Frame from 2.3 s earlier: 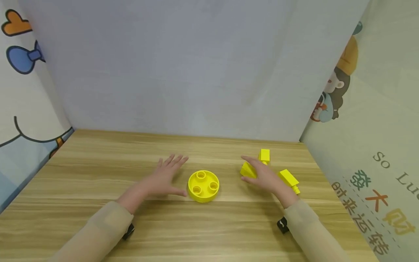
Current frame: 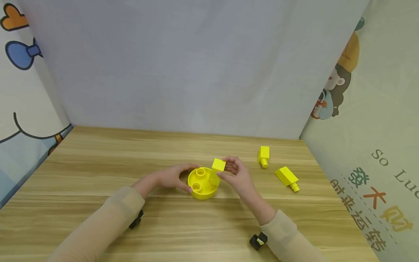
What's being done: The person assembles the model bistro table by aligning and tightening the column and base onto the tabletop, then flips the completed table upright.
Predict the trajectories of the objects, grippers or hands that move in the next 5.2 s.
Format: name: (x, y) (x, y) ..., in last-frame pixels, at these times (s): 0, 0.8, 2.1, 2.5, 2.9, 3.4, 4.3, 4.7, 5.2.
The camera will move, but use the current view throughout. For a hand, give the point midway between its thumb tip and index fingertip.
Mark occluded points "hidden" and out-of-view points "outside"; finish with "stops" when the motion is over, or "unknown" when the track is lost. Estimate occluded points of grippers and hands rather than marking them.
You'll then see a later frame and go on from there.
right hand: (217, 165) (216, 165) (213, 171) (213, 173) (212, 176) (207, 173) (208, 173) (209, 171) (208, 166)

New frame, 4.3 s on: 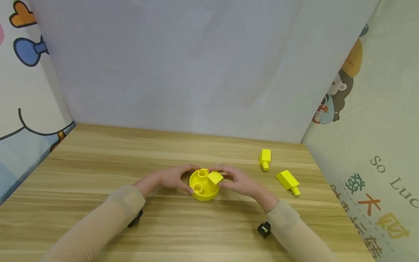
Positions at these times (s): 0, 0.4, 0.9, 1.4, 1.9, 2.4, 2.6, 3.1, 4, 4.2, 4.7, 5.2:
left hand: (197, 176) (197, 176) (197, 176) (196, 176) (197, 176) (197, 176) (197, 176) (197, 177) (199, 174) (205, 173) (217, 172) (223, 175)
right hand: (210, 174) (211, 172) (210, 167) (209, 166) (214, 168) (216, 167) (219, 171) (217, 176) (228, 171) (240, 161) (258, 147) (259, 148)

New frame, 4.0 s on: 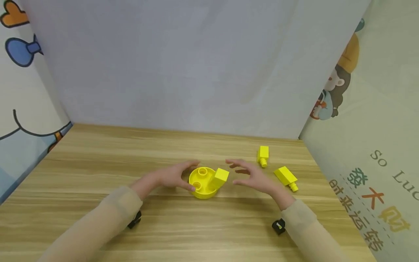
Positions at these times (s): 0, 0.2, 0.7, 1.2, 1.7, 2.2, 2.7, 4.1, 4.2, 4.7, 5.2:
yellow square leg with threaded tip: (219, 179) (219, 179) (219, 179) (219, 178) (217, 178) (209, 178) (206, 182) (199, 177) stops
yellow square leg with threaded tip: (263, 155) (263, 155) (263, 155) (263, 155) (264, 155) (263, 148) (253, 149) (222, 173) (222, 172) (224, 174) (225, 177)
left hand: (197, 172) (203, 171) (215, 170) (221, 173) (218, 175) (210, 175) (204, 177) (196, 167) (196, 167) (198, 171) (197, 170)
right hand: (226, 168) (238, 159) (256, 144) (257, 146) (259, 146) (260, 139) (252, 139) (221, 169) stops

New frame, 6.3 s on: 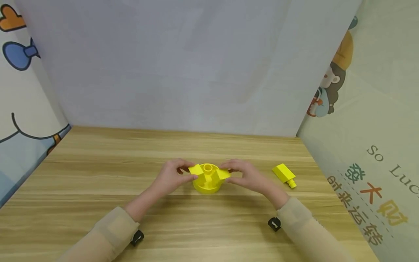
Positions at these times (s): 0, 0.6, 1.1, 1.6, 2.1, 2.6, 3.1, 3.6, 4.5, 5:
right hand: (219, 172) (210, 171) (211, 168) (210, 164) (208, 160) (211, 161) (215, 172) (221, 170) (221, 174) (252, 157)

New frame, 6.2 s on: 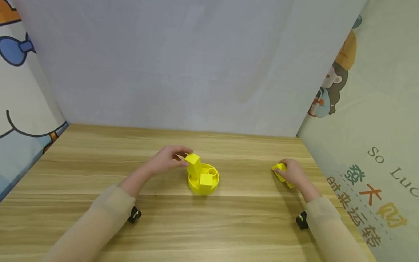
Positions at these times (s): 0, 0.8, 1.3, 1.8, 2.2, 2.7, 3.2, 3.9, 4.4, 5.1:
yellow square leg with threaded tip: (194, 166) (193, 163) (194, 162) (198, 158) (200, 156) stops
yellow square leg with threaded tip: (206, 183) (206, 183) (205, 182) (198, 179) (194, 175) stops
yellow square leg with threaded tip: (282, 173) (256, 155) (232, 157) (223, 160) (214, 164) (210, 167) (210, 168) (210, 171) (214, 168) (215, 170)
left hand: (190, 157) (199, 177) (202, 177) (195, 171) (192, 166) (189, 163) (191, 165) (193, 168) stops
right hand: (271, 164) (247, 145) (227, 148) (219, 153) (211, 157) (207, 160) (207, 161) (204, 163) (208, 159) (212, 159)

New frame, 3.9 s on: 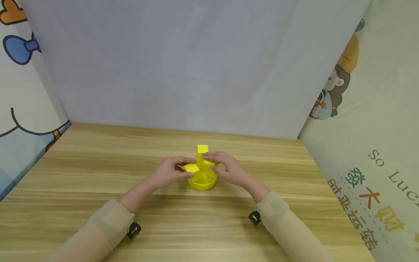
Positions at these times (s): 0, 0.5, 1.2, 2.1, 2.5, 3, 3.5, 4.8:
right hand: (204, 160) (208, 158) (213, 157) (211, 163) (214, 162) (208, 167) (207, 166) (204, 162)

